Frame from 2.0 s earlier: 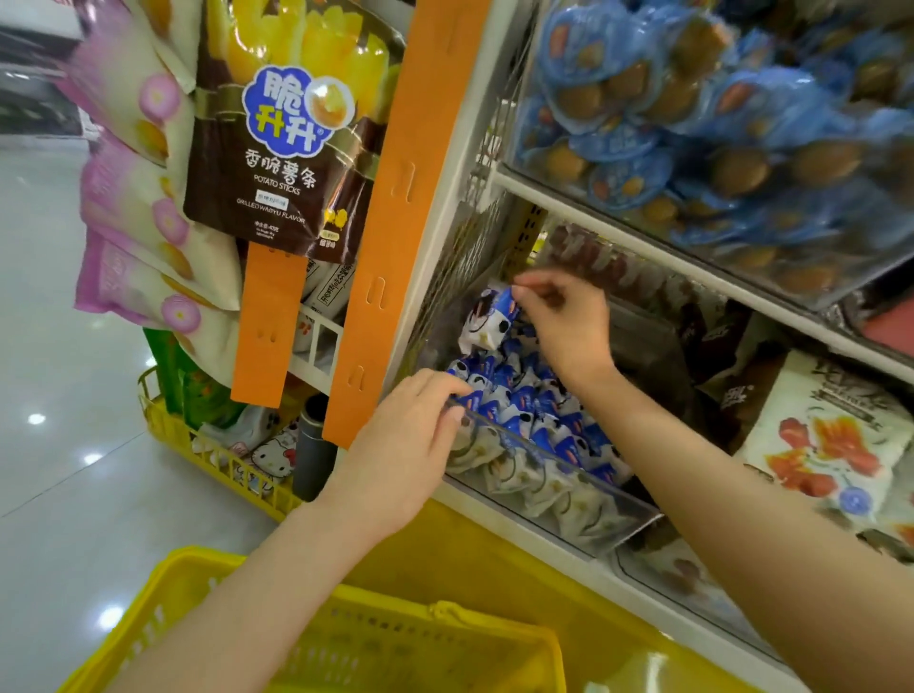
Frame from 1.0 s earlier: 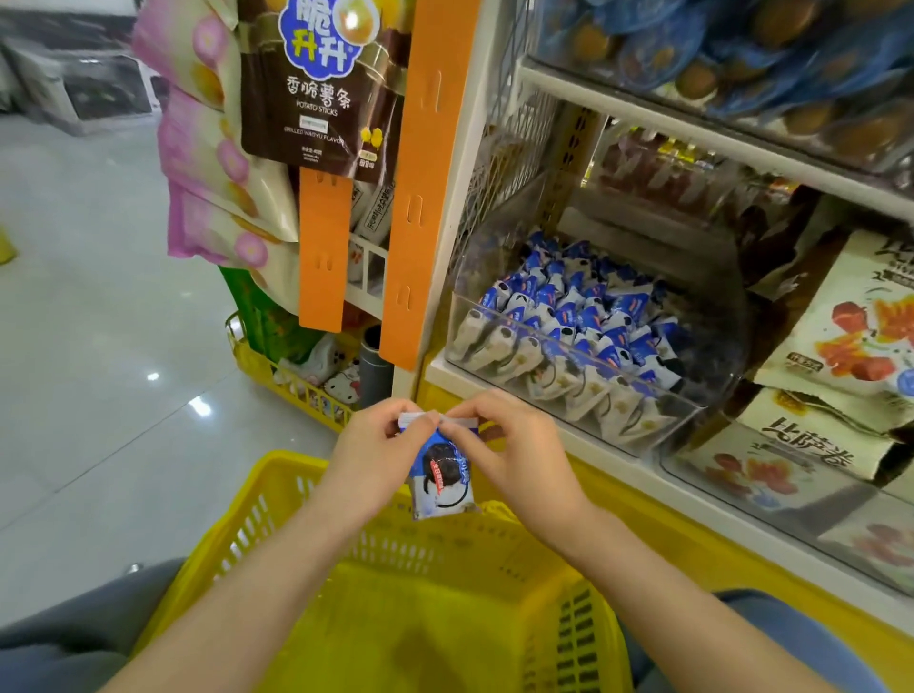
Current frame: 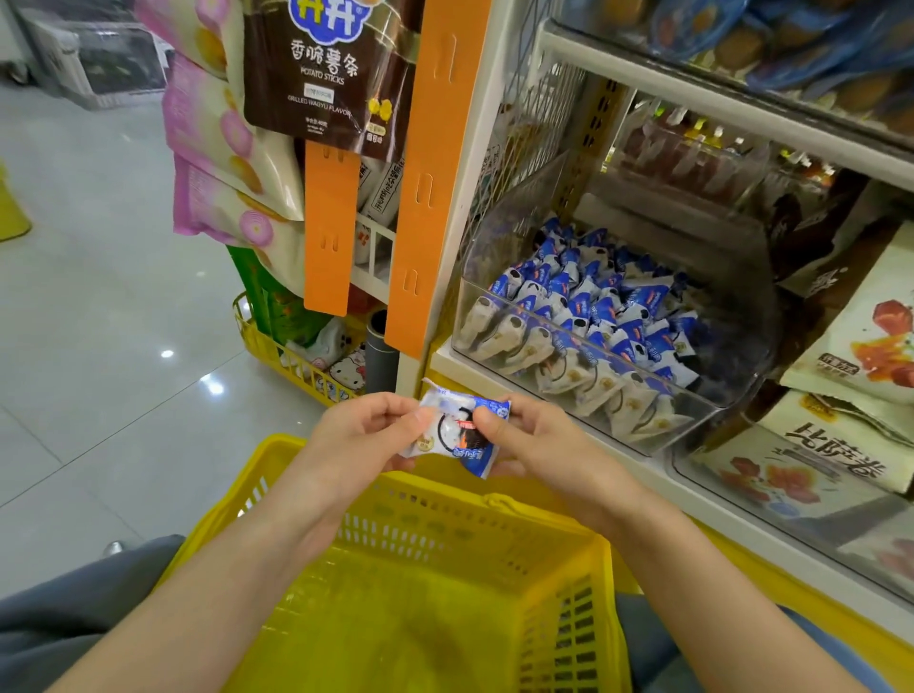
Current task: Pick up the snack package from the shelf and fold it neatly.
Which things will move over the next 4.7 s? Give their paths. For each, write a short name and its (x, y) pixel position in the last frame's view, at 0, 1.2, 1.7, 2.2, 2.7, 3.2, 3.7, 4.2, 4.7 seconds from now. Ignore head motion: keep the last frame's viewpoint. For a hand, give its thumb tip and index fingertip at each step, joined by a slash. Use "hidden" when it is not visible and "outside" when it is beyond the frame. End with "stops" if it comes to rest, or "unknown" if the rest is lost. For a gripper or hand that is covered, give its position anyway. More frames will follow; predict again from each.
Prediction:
blue and white cookie packet: (458, 427) (439, 477) (416, 414) (449, 428) (448, 451) (443, 450) (443, 440) (448, 427) (451, 406)
left hand: (428, 405)/(438, 415) (433, 411)/(432, 427) (411, 381)/(438, 400) (441, 417)/(433, 387) (447, 435)/(444, 419) (428, 418)/(424, 431) (418, 404)/(417, 426) (427, 431)/(434, 429) (437, 396)/(455, 402)
right hand: (468, 412)/(456, 421) (441, 429)/(442, 425) (436, 446)/(433, 443) (472, 399)/(462, 417) (454, 413)/(461, 436) (444, 419)/(447, 426) (435, 425)/(432, 406) (444, 413)/(446, 387) (440, 425)/(450, 392)

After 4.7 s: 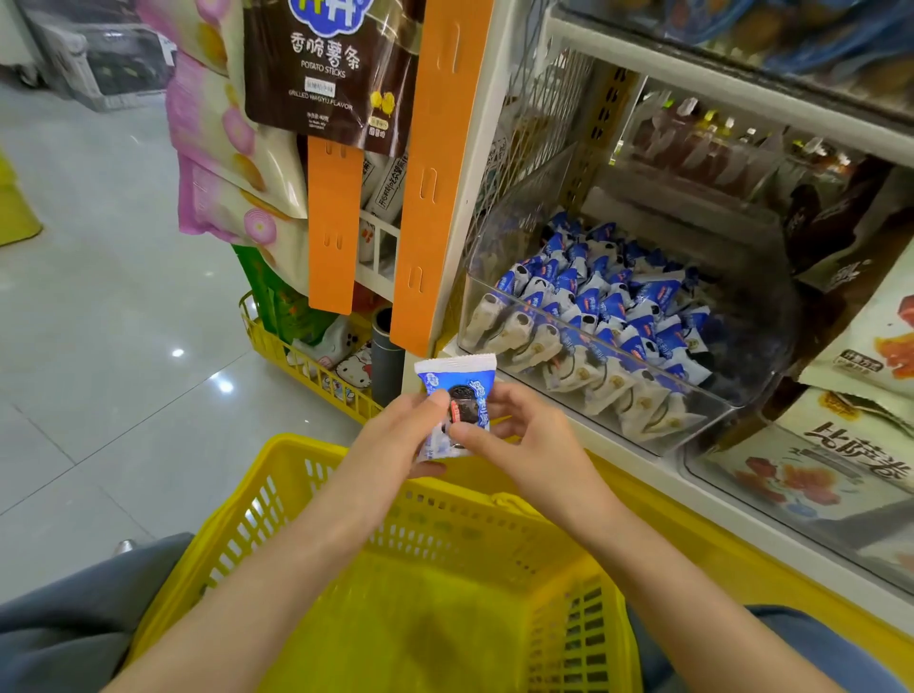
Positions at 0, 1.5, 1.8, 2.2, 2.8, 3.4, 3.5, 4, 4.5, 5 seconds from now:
blue and white cookie packet: (457, 406) (425, 332) (429, 331) (415, 343) (457, 320) (582, 217) (576, 219) (552, 231) hidden hidden
blue and white cookie packet: hidden (556, 225) (557, 225) (584, 207) (429, 397) (427, 365) (431, 365) (440, 363) (442, 376) (436, 442)
left hand: (442, 395)/(461, 402) (417, 311)/(426, 323) (420, 314)/(430, 323) (417, 334)/(418, 338) (469, 379)/(475, 343) (439, 330)/(451, 317) (441, 332)/(453, 317) (448, 330)/(448, 310) (450, 343)/(457, 325) (446, 390)/(458, 397)
right hand: (446, 425)/(456, 391) (542, 236)/(574, 260) (552, 236)/(569, 256) (600, 192)/(600, 203) (478, 321)/(469, 319) (604, 196)/(607, 212) (591, 196)/(596, 218) (544, 229)/(556, 248) (550, 192)/(535, 198) (452, 406)/(455, 408)

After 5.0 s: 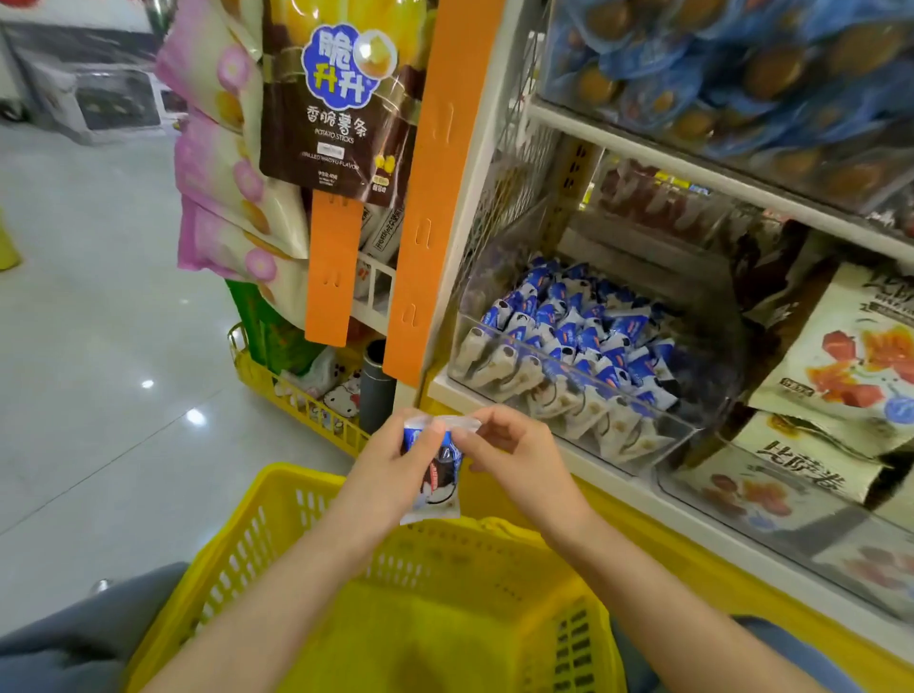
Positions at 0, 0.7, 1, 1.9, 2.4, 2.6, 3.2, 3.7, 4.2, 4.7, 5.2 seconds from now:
blue and white cookie packet: (434, 466) (463, 434) (443, 436) (448, 438) (431, 437) (439, 445) (444, 478) (436, 464) (424, 436) (448, 428) (439, 421)
left hand: (442, 418)/(453, 423) (459, 439)/(444, 422) (411, 404)/(421, 409) (403, 412)/(422, 439) (425, 417)/(420, 399) (430, 425)/(425, 402) (433, 446)/(442, 442) (419, 434)/(426, 433) (408, 421)/(432, 410) (439, 425)/(455, 410) (434, 417)/(433, 412)
right hand: (447, 432)/(451, 434) (492, 399)/(492, 408) (457, 462)/(462, 431) (468, 411)/(464, 415) (460, 419)/(460, 400) (461, 420)/(450, 428) (438, 442)/(453, 457) (426, 449)/(423, 438) (431, 437)/(418, 417) (423, 451)/(449, 397) (451, 426)/(445, 424)

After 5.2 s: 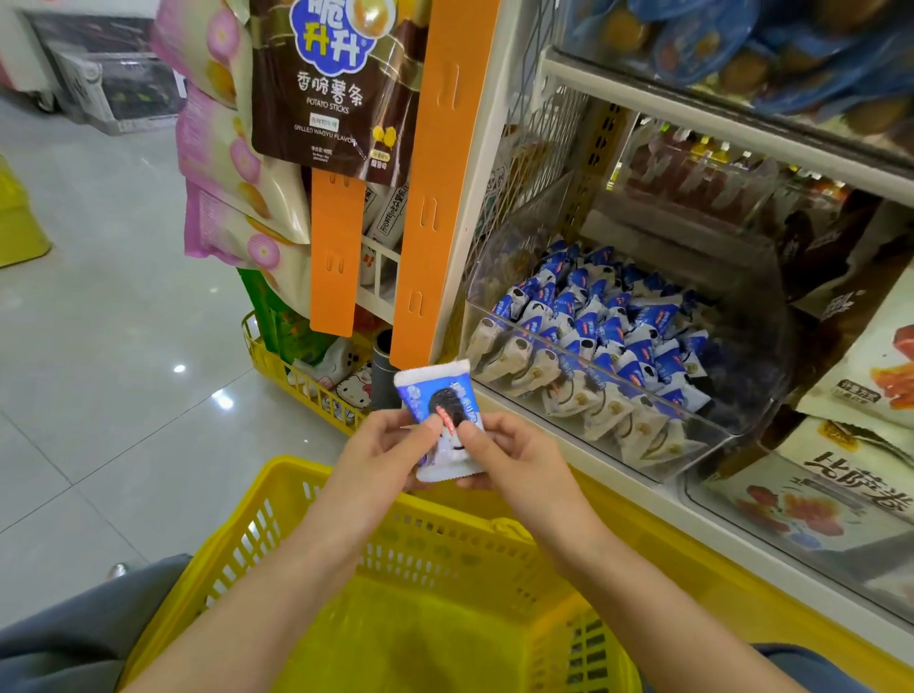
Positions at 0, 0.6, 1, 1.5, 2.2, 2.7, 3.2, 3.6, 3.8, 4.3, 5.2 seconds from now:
blue and white cookie packet: (443, 420) (425, 396) (443, 380) (449, 379) (421, 358) (489, 375) (587, 260) (582, 267) (580, 268) (581, 261) hidden
blue and white cookie packet: hidden hidden (589, 263) (598, 252) (444, 421) (462, 441) (438, 392) (447, 387) (450, 391) (455, 383) (435, 427)
left hand: (437, 415)/(438, 409) (427, 377)/(437, 377) (443, 363)/(447, 359) (446, 366)/(447, 357) (464, 405)/(474, 373) (492, 419)/(506, 389) (449, 369)/(458, 351) (456, 365)/(454, 346) (459, 370)/(457, 350) (463, 364)/(456, 345) (446, 423)/(438, 388)
right hand: (456, 426)/(449, 423) (575, 276)/(569, 254) (573, 270)/(581, 298) (582, 252)/(598, 263) (463, 391)/(460, 374) (488, 368)/(476, 387) (602, 246)/(608, 251) (574, 278)/(583, 287) (572, 283)/(579, 286) (559, 267)/(576, 286) (450, 408)/(449, 393)

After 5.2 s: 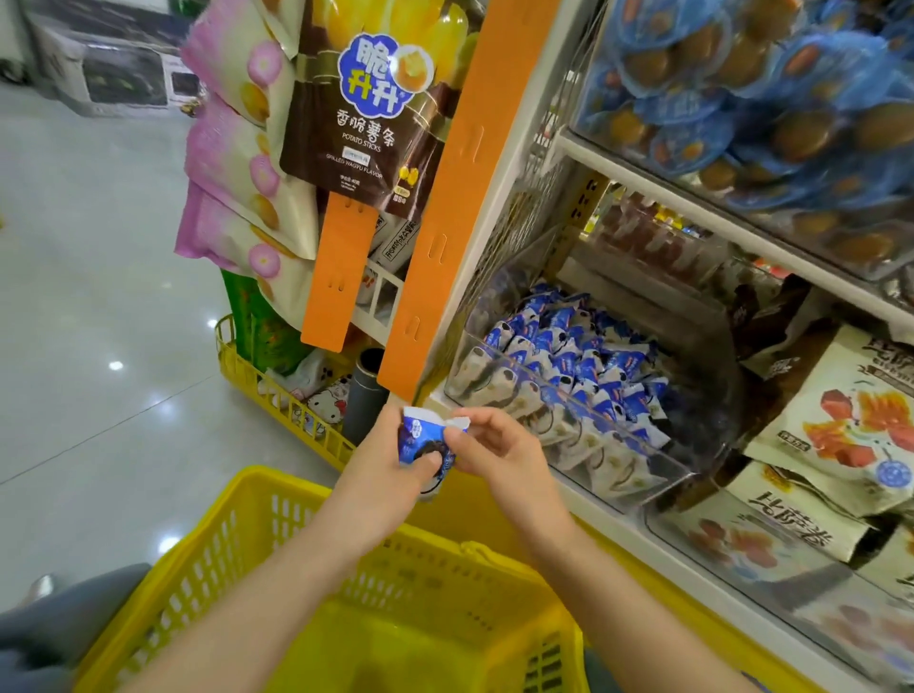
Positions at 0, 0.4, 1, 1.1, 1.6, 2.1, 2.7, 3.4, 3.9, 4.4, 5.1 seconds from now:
blue and white cookie packet: (427, 447) (441, 467) (444, 485) (443, 489) (443, 442) (450, 469) (466, 462) (454, 454) (443, 477) (442, 473) (450, 466)
left hand: (438, 444)/(432, 410) (442, 432)/(454, 439) (449, 434)/(458, 455) (449, 437)/(457, 458) (437, 422)/(429, 413) (448, 439)/(454, 456) (433, 426)/(436, 442) (438, 438)/(461, 445) (457, 464)/(439, 430) (426, 446)/(444, 422) (435, 453)/(453, 413)
right hand: (443, 430)/(445, 416) (450, 453)/(451, 436) (453, 452)/(453, 452) (452, 458)/(455, 457) (466, 461)/(465, 440) (449, 446)/(445, 431) (470, 435)/(466, 438) (482, 423)/(455, 429) (452, 450)/(443, 442) (451, 453)/(446, 434) (446, 454)/(458, 424)

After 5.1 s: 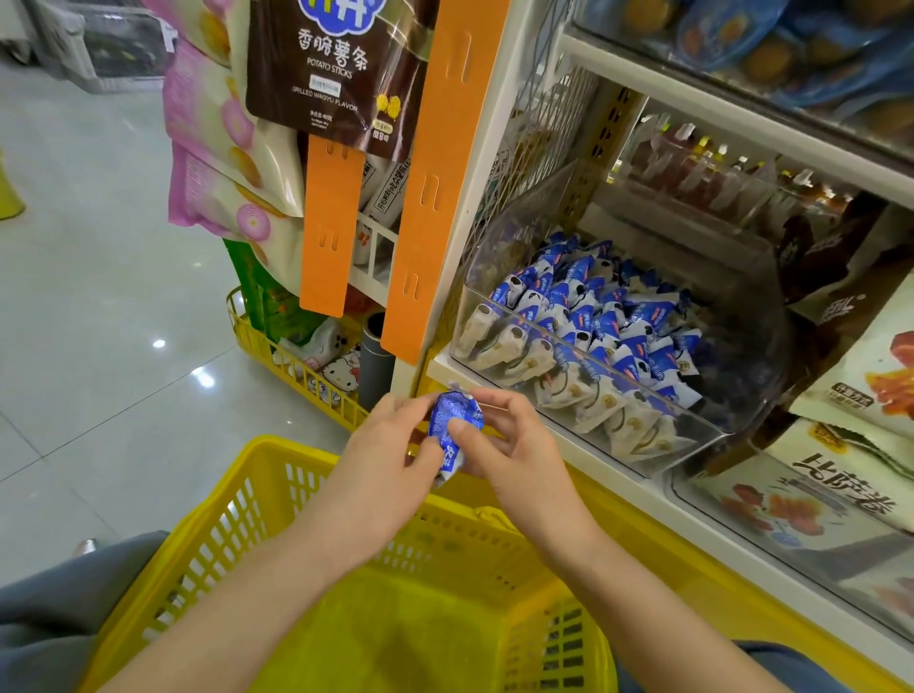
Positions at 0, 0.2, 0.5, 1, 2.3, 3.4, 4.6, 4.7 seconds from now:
blue and white cookie packet: (451, 433) (446, 433) (454, 432) (447, 420) (454, 354) (420, 331) (632, 268) (624, 266)
blue and white cookie packet: hidden hidden hidden hidden (608, 273) (460, 394) (462, 367) (465, 366)
left hand: (435, 420)/(454, 376) (424, 426)/(456, 379) (464, 419)/(475, 402) (423, 384)/(430, 370) (456, 346)/(456, 332) (461, 394)/(463, 350) (460, 341)/(464, 308) (462, 338)/(464, 302)
right hand: (446, 420)/(459, 388) (440, 423)/(467, 381) (422, 455)/(463, 375) (458, 419)/(450, 400) (581, 285)/(598, 296) (463, 359)/(454, 333) (619, 256)/(619, 286) (593, 271)/(608, 291)

